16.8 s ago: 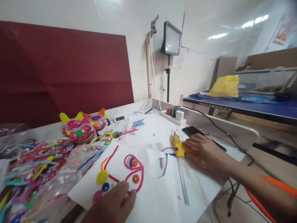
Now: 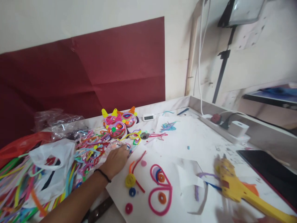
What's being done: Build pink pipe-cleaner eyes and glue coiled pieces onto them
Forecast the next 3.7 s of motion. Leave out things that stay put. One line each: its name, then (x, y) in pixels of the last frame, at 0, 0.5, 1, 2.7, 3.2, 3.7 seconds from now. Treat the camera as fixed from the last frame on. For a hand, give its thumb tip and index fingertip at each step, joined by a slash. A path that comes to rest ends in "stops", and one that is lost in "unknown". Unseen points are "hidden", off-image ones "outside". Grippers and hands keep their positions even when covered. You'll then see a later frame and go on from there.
long lilac pipe cleaner: hidden hidden (147, 149) (177, 133) (214, 114) outside
left hand: (127, 155)/(127, 158) (123, 146)/(122, 151) (123, 156)/(125, 157) unknown

